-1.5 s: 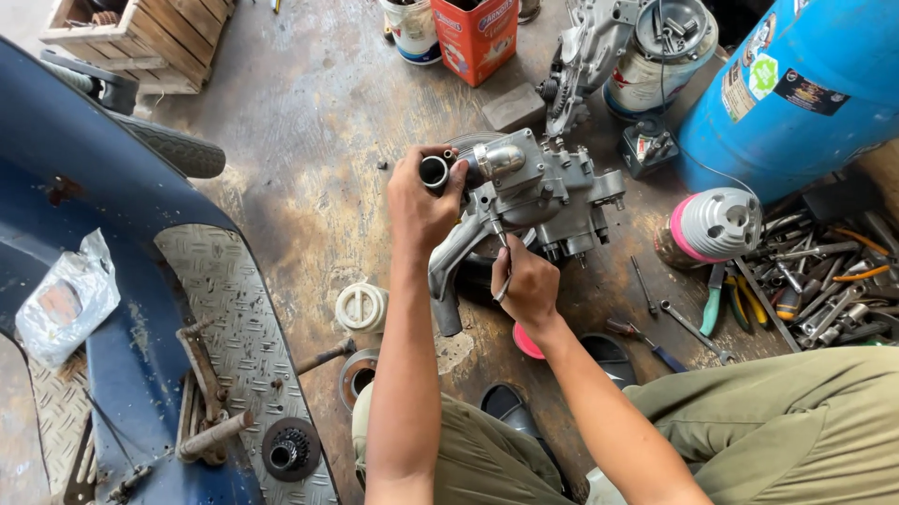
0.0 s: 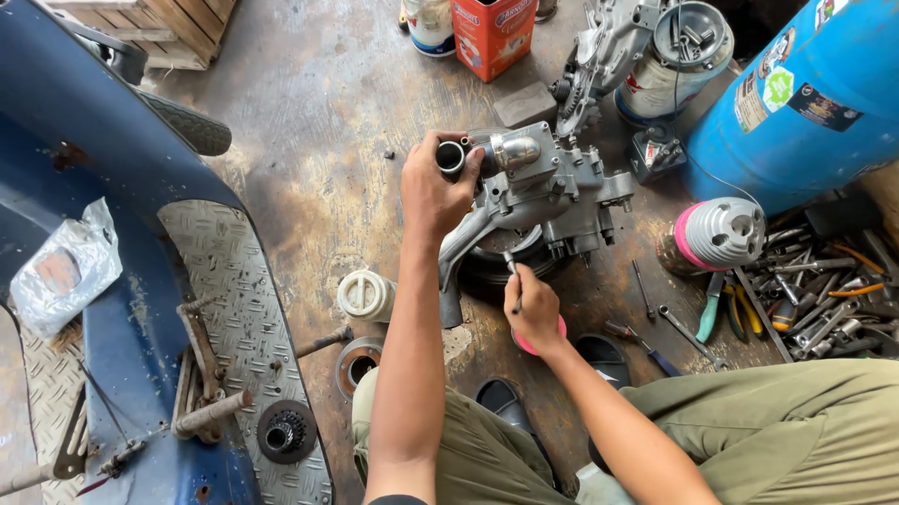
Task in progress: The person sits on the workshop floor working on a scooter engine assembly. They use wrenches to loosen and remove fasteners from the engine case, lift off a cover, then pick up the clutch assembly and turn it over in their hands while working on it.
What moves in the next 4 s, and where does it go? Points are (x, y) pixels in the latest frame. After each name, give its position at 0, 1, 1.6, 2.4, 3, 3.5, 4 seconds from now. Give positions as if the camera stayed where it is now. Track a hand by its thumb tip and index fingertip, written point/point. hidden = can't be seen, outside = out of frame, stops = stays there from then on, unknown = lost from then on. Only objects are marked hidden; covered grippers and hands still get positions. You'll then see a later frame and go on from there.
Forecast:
Y-shaped socket wrench: (515, 288) (514, 262) (513, 263) (583, 243) (581, 242) (584, 235) (589, 238)
right hand: (516, 279)/(512, 270) (507, 250)/(513, 234) (508, 250)/(513, 237) (582, 228)/(577, 213) (581, 228)/(575, 210) (586, 225)/(581, 208) (583, 224)/(573, 213)

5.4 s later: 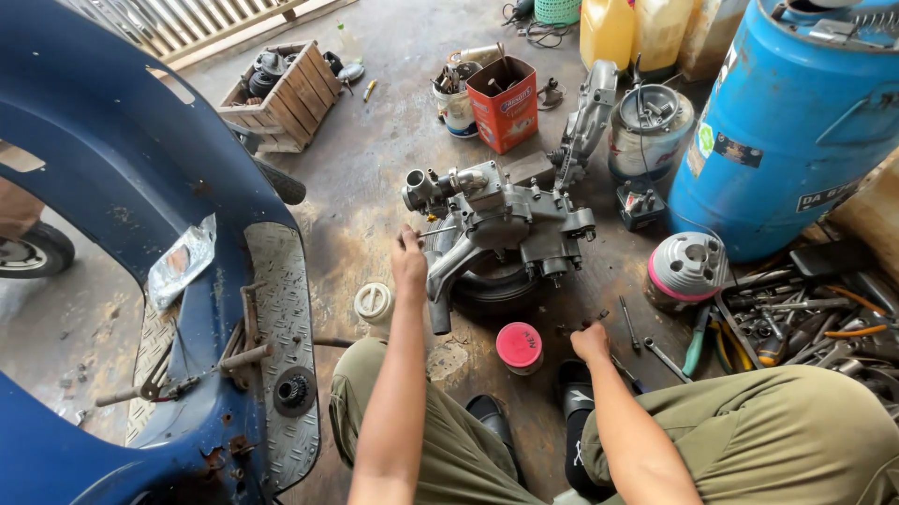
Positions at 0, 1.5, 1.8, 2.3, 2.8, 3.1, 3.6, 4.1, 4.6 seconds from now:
Y-shaped socket wrench: (583, 327) (566, 319) stops
left hand: (407, 228)/(411, 230) (476, 271)/(454, 243) (470, 268)/(464, 230) (465, 265)/(461, 228) (465, 266)/(462, 231) (466, 254)/(461, 238) (405, 228)/(423, 223) (336, 181)/(363, 178) (417, 238)/(422, 239)
right hand: (581, 332)/(588, 324) (498, 265)/(497, 228) (485, 277)/(460, 250) (506, 252)/(502, 222) (503, 252)/(498, 222) (496, 244)/(495, 211) (524, 233)/(523, 225) (591, 231)/(578, 231) (611, 256)/(610, 256)

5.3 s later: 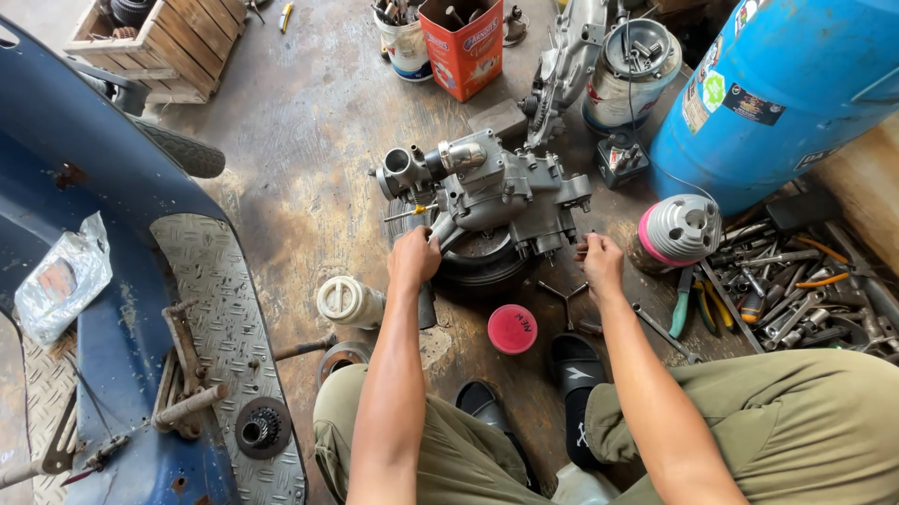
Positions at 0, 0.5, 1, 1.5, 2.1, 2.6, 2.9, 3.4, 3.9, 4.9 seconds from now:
left hand: (437, 239)/(429, 235) (437, 240)/(431, 236) (436, 239)/(432, 236) (438, 242)/(433, 238) (440, 238)/(436, 230) (440, 237)/(438, 229) (439, 236)/(438, 228) (446, 235)/(434, 220) (469, 235)/(436, 210) (422, 209)/(429, 208)
right hand: (590, 235)/(583, 236) (548, 260)/(548, 271) (547, 262)/(550, 269) (546, 264)/(542, 282) (542, 265)/(543, 279) (549, 259)/(539, 278) (544, 260)/(545, 271) (536, 262)/(548, 263) (497, 230)/(491, 224) (569, 182)/(572, 188)

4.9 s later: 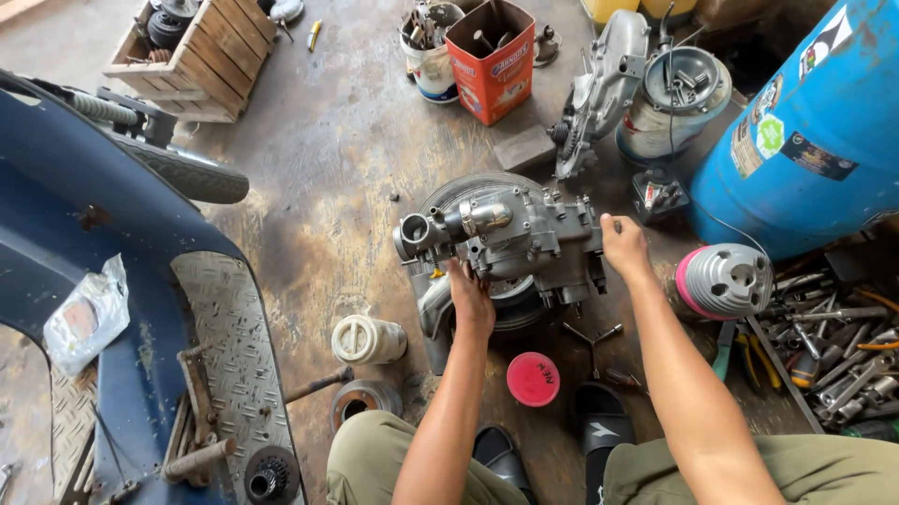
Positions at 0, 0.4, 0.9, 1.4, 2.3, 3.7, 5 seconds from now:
grey scooter engine assembly: (508, 243) (507, 243) (513, 242) (515, 245) (471, 238) (475, 254) (480, 258)
left hand: (444, 254)/(452, 246) (454, 249)/(465, 254) (462, 253)/(471, 247) (483, 262)/(469, 261) (433, 244)/(426, 227) (444, 248)/(441, 253) (455, 253)/(449, 258)
right hand: (604, 217)/(606, 221) (606, 221)/(614, 220) (638, 263)/(661, 273) (586, 267)/(578, 289) (531, 213)/(547, 225) (509, 297)/(503, 307) (527, 292)/(506, 306)

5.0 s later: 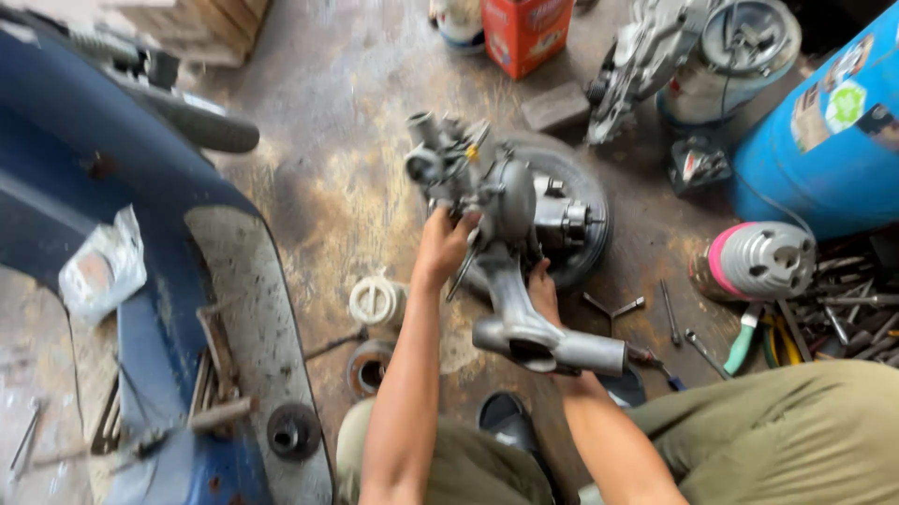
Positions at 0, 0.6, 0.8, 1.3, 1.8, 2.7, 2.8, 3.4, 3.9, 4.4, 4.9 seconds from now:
grey scooter engine assembly: (500, 222) (499, 217) (500, 216) (502, 212) (501, 212) (493, 232) (501, 229) (522, 225) (522, 186) (543, 189) (571, 212)
left hand: (476, 215)/(469, 221) (476, 208)/(470, 214) (478, 208)/(471, 212) (480, 204)/(472, 211) (479, 204)/(472, 206) (461, 212)/(459, 229) (480, 217)/(474, 216) (517, 227)/(500, 212) (526, 202)/(502, 195) (555, 206)/(515, 187) (493, 239)/(490, 219)
right hand: (547, 258)/(523, 272) (543, 256)/(508, 278) (545, 253)/(512, 280) (541, 262)/(513, 279) (538, 254)/(513, 275) (540, 182)/(549, 181) (513, 202)/(540, 179) (508, 232)/(538, 177) (505, 177)/(515, 149) (536, 190)/(541, 166) (587, 227)/(596, 208)

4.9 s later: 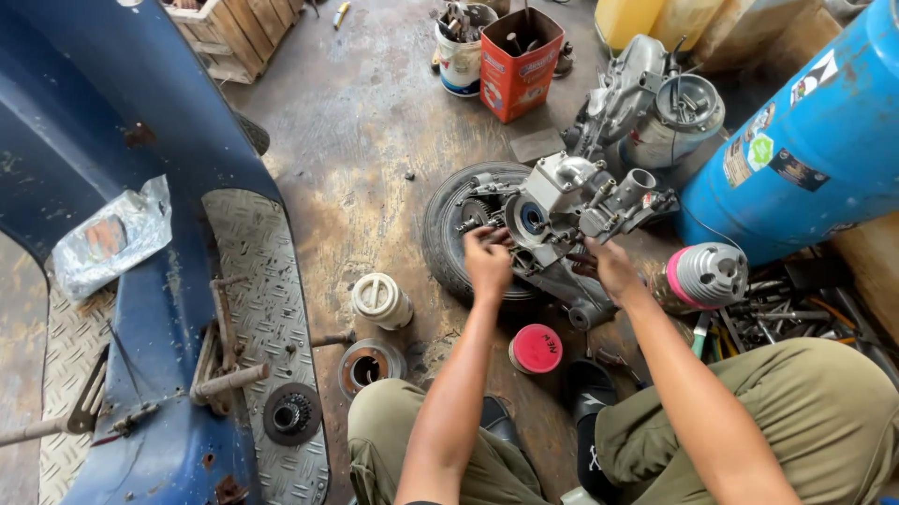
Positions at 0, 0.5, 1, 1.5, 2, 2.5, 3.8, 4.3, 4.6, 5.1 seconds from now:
grey scooter engine assembly: (559, 227) (555, 224) (542, 230) (542, 226) (542, 241) (528, 217) (526, 217) stops
left hand: (494, 246)/(491, 229) (417, 238)/(413, 235) (412, 226)/(425, 226) (476, 255)/(475, 263) (484, 272)/(476, 269) (488, 262)/(483, 260) (463, 257)/(457, 264) (473, 266)/(470, 269) (457, 281)/(455, 285) (543, 372)/(520, 336)
right hand: (575, 238)/(579, 227) (560, 268)/(562, 266) (559, 257)/(579, 230) (540, 242)/(551, 225) (533, 242)/(544, 235) (566, 219)/(566, 217) (568, 225)/(566, 215) (540, 298)/(542, 286) (525, 361)/(492, 336) (560, 367)/(518, 321)

